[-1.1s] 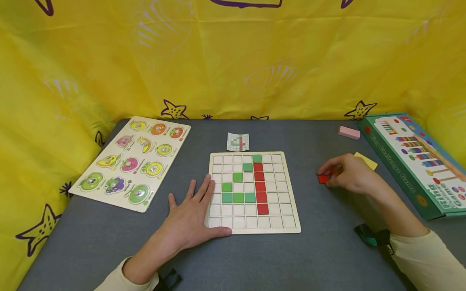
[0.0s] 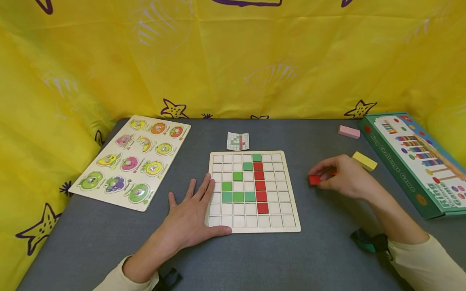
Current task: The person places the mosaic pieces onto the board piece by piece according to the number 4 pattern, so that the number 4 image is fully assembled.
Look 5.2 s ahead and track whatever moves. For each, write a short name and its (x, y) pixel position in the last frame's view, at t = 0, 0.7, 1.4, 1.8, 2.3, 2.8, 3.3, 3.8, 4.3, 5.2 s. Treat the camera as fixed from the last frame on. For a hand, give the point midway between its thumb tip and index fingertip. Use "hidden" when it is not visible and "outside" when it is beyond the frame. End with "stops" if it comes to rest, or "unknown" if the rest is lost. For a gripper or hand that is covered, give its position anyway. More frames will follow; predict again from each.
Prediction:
red square mosaic tile: (314, 179) (298, 188) (279, 205) (271, 214) (265, 219) stops
right hand: (312, 182) (296, 191) (275, 209) (268, 217) (264, 222) (263, 224) (264, 223) (275, 204) (304, 179) (332, 170)

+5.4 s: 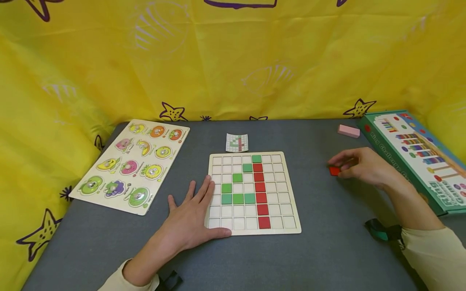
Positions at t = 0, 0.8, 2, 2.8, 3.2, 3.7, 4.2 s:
red square mosaic tile: (334, 171) (334, 171) (327, 170) (299, 180) (286, 188) (276, 196) hidden
right hand: (333, 171) (333, 172) (326, 171) (296, 184) (282, 192) (275, 198) unknown

